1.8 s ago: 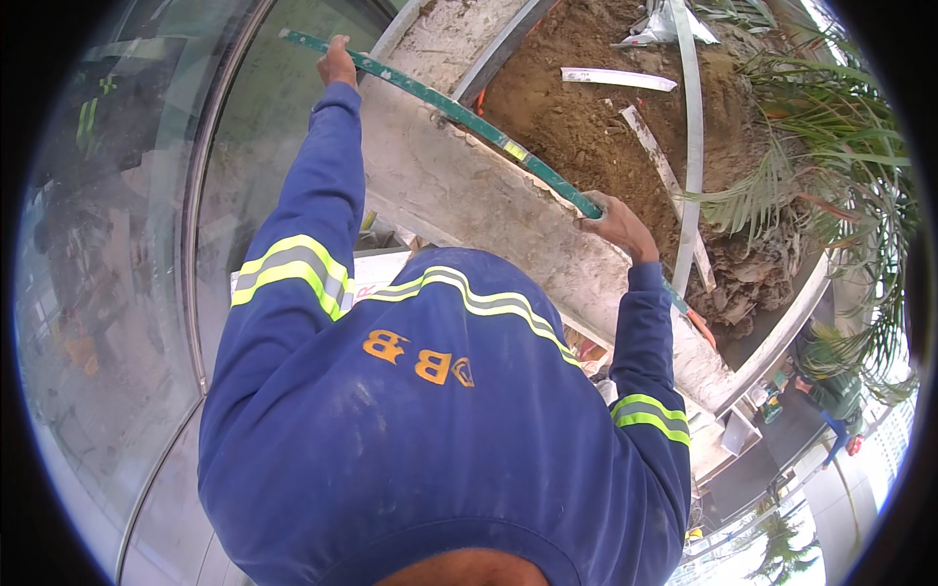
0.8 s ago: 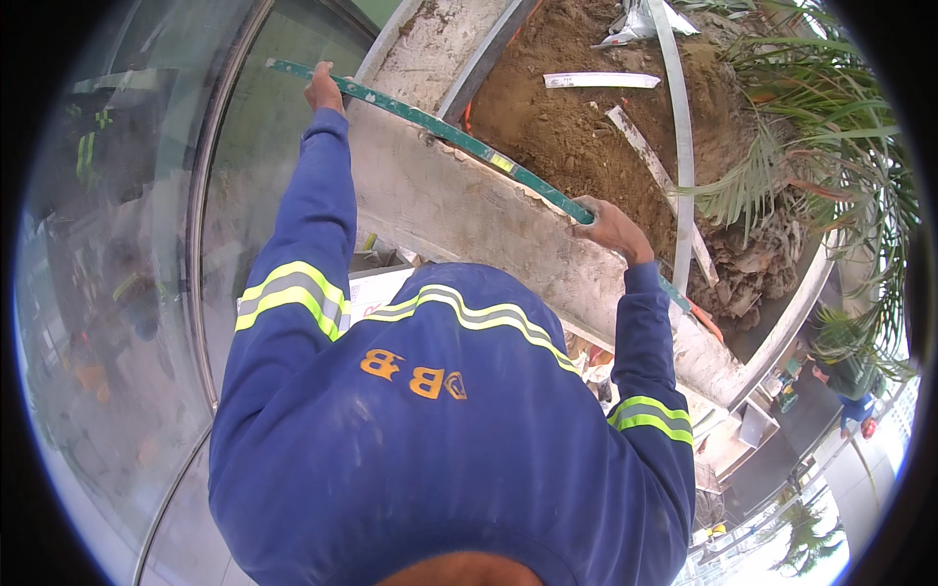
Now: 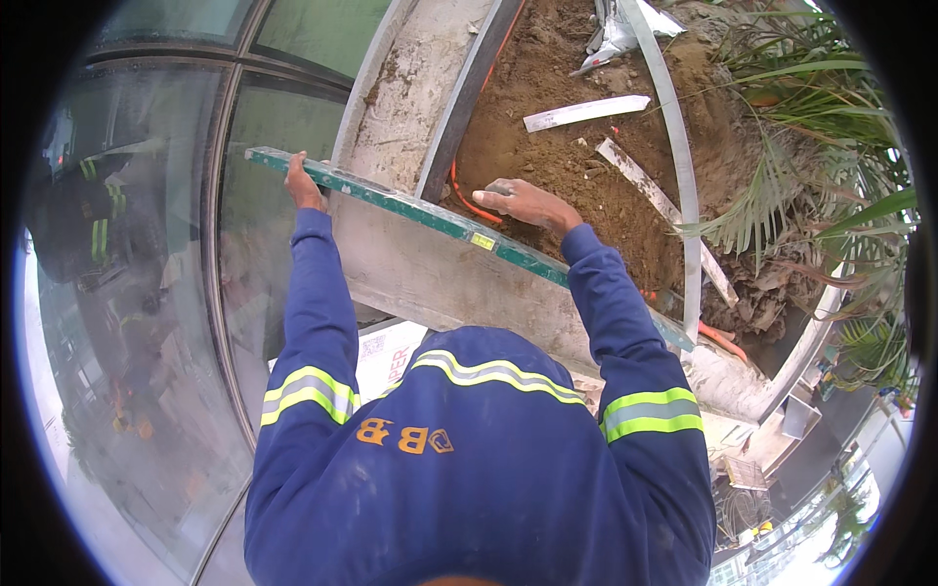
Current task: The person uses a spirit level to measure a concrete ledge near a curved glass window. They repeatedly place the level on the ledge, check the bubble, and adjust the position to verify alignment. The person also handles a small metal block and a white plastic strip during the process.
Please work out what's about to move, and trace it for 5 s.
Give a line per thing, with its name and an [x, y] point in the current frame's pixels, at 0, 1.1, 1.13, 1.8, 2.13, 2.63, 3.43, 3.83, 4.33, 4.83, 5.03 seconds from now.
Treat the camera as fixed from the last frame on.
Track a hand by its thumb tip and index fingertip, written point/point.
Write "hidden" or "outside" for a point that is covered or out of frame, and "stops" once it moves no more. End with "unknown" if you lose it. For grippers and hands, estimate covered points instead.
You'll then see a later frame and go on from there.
left hand: [300, 152]/[307, 151] [433, 193]/[406, 181] [432, 194]/[406, 182] [423, 194]/[409, 178] [421, 193]/[408, 174] [421, 192]/[405, 178] [422, 192]/[407, 177] [422, 194]/[406, 173] [414, 193]/[406, 176] [418, 193]/[411, 177] [423, 194]/[407, 185]
right hand: [480, 198]/[496, 194] [454, 191]/[454, 199] [454, 192]/[454, 200] [531, 183]/[552, 165] [508, 181]/[528, 169] [497, 215]/[512, 188] [456, 207]/[474, 179] [518, 198]/[548, 178] [490, 179]/[507, 158] [449, 184]/[459, 168] [541, 163]/[560, 145]

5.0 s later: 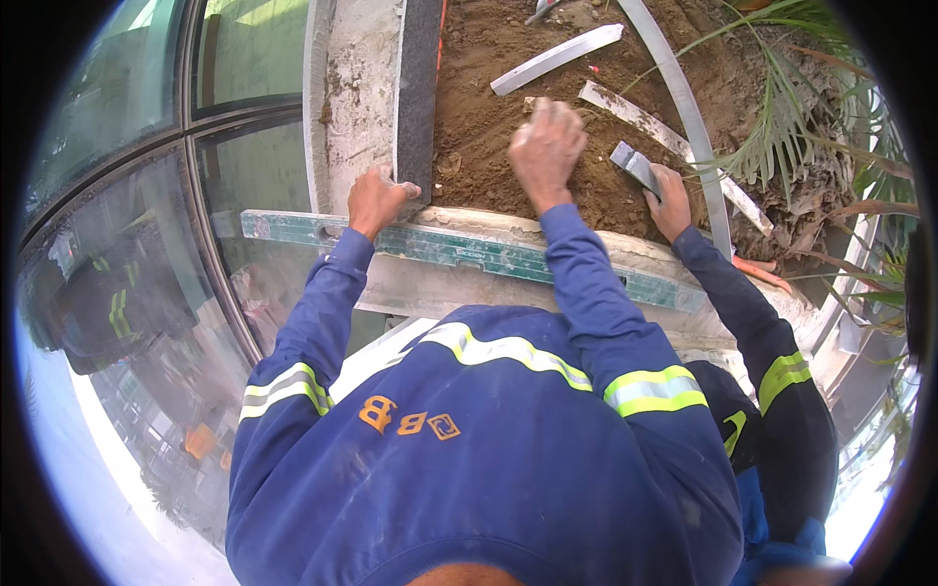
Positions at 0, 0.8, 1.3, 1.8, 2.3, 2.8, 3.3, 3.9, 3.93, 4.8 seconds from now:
green spirit level: [469, 252] [469, 252] [469, 252] [469, 252] [469, 252] [469, 252] [456, 258] [444, 261] [441, 260] [454, 214]
left hand: [415, 190]/[397, 183] [416, 191]/[399, 181] [414, 194]/[398, 183] [419, 189]/[403, 179] [419, 189]/[400, 177] [421, 185]/[400, 176] [361, 196]/[350, 210] [273, 213]/[291, 200] [271, 210]/[289, 196] [287, 175]/[298, 164]
right hand: [530, 125]/[545, 100] [494, 214]/[488, 209] [449, 196]/[436, 196] [446, 146]/[438, 132] [494, 149]/[487, 142] [519, 149]/[513, 143] [526, 278]/[525, 230] [524, 269]/[517, 218] [523, 266]/[516, 216] [547, 215]/[529, 190]

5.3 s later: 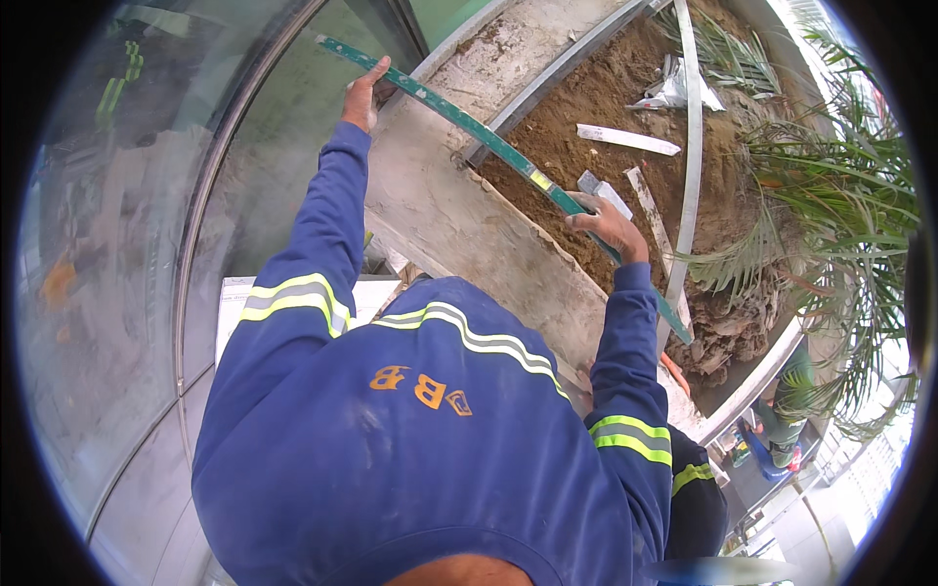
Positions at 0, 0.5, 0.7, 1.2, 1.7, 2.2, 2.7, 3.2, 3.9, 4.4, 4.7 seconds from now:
right hand: [573, 227]/[565, 201] [587, 229]/[592, 201] [584, 202]/[589, 185] [505, 99]/[515, 113] [505, 102]/[508, 114] [507, 101]/[510, 115] [565, 166]/[573, 169] [570, 222]/[576, 208] stops

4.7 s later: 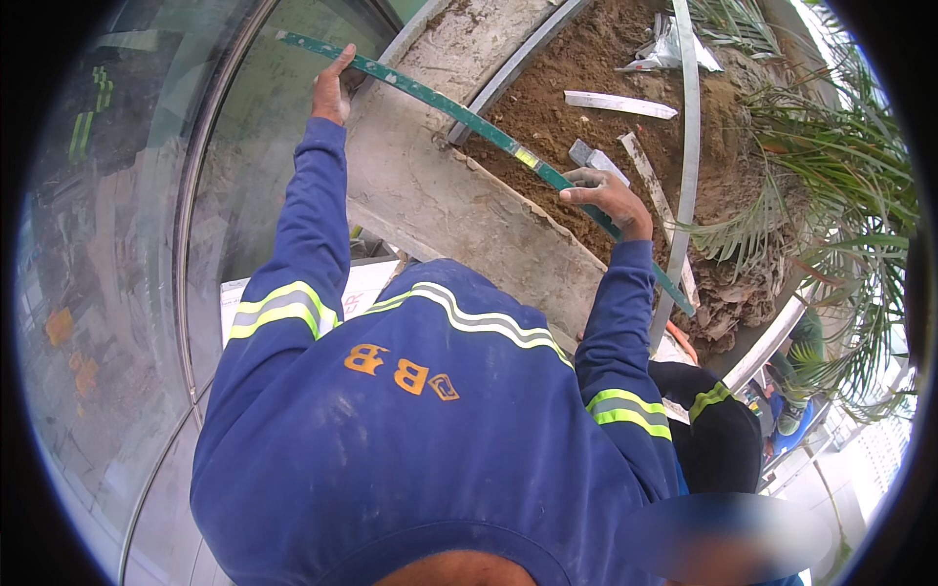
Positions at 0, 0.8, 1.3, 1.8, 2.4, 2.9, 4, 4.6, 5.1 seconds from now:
green spirit level: [520, 152] [518, 154] [522, 154] [522, 154] [519, 152] [523, 154] [481, 240] stops
small dark gray block: [582, 152] [582, 152] [582, 152] [582, 152] [582, 152] [582, 152] [582, 152] [577, 154] [545, 85]
small light gray block: [608, 167] [608, 167] [608, 167] [608, 167] [608, 167] [608, 167] [608, 167] [595, 162] [539, 110]
left hand: [350, 49]/[354, 53] [349, 50]/[353, 54] [351, 48]/[355, 52] [347, 46]/[351, 50] [347, 44]/[349, 50] [360, 38]/[362, 44] [313, 134]/[317, 144] [298, 109]/[264, 106] [455, 104]/[442, 92]
right hand: [564, 198]/[565, 181] [575, 94]/[570, 66] [584, 172]/[590, 152] [580, 207]/[572, 211] [549, 249]/[547, 257] [572, 195]/[591, 170] [532, 250]/[543, 236] [589, 172]/[598, 156] [532, 92]/[554, 99]

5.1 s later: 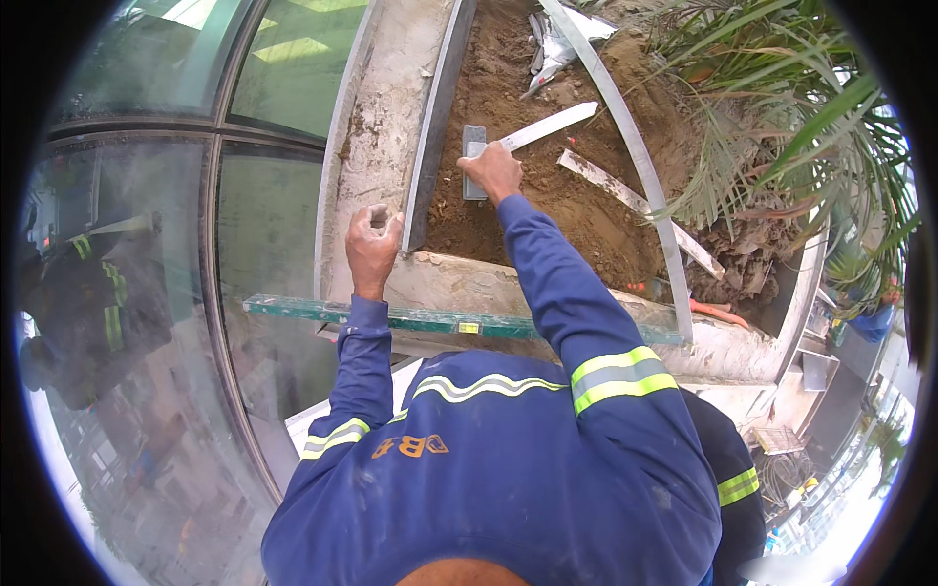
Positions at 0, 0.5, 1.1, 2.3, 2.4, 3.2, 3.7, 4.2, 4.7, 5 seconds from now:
small dark gray block: [473, 149] [461, 142] [461, 148] [449, 167] [448, 165] [450, 165] [450, 152] stops
small light gray block: [475, 179] [506, 195] hidden hidden hidden hidden [531, 207] stops
left hand: [396, 217]/[381, 211] [415, 226]/[397, 218] [427, 224]/[410, 219] [422, 227]/[410, 225] [423, 224]/[410, 223] [425, 224]/[412, 222] [422, 233]/[407, 230] [423, 227]/[407, 220] [381, 276]/[373, 273] [399, 333]/[397, 330]
right hand: [464, 163]/[490, 156] [496, 192]/[519, 186] [460, 127]/[470, 117] [456, 139]/[454, 138] [456, 138]/[454, 137] [459, 138]/[460, 135] [449, 179]/[452, 181] [457, 196]/[467, 197] [545, 300]/[554, 293] [528, 316]/[544, 290]

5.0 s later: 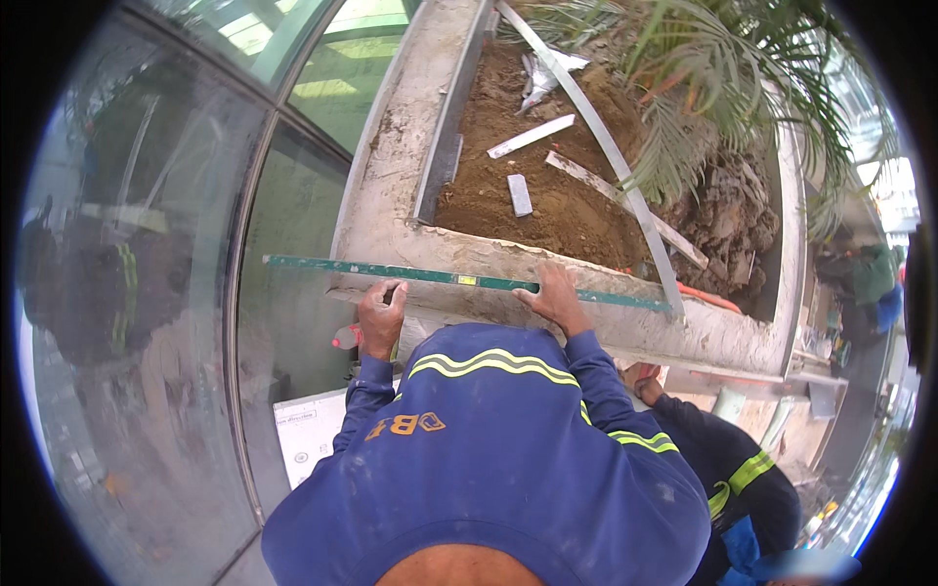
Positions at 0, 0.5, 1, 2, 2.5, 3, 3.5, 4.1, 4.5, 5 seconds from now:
green spirit level: [466, 280] [470, 279] [467, 273] [473, 277] [474, 274] [492, 267] [485, 276] [559, 225] [598, 171] [600, 188]
left hand: [403, 284]/[400, 283] [440, 341]/[433, 340] [449, 362]/[444, 362] [404, 363]/[399, 367] [414, 365]/[411, 368] [424, 381]/[418, 389] [430, 391]/[415, 398] [431, 418]/[422, 422] [447, 423]/[435, 422] [461, 431]/[453, 431]
right hand: [522, 294]/[536, 270] [528, 288]/[539, 276] [533, 279]/[541, 268] [535, 287]/[536, 276] [535, 284]/[544, 273] [548, 288]/[552, 261] [534, 287]/[547, 280] [589, 266]/[601, 256] [615, 227]/[626, 226] [554, 241]/[568, 226]

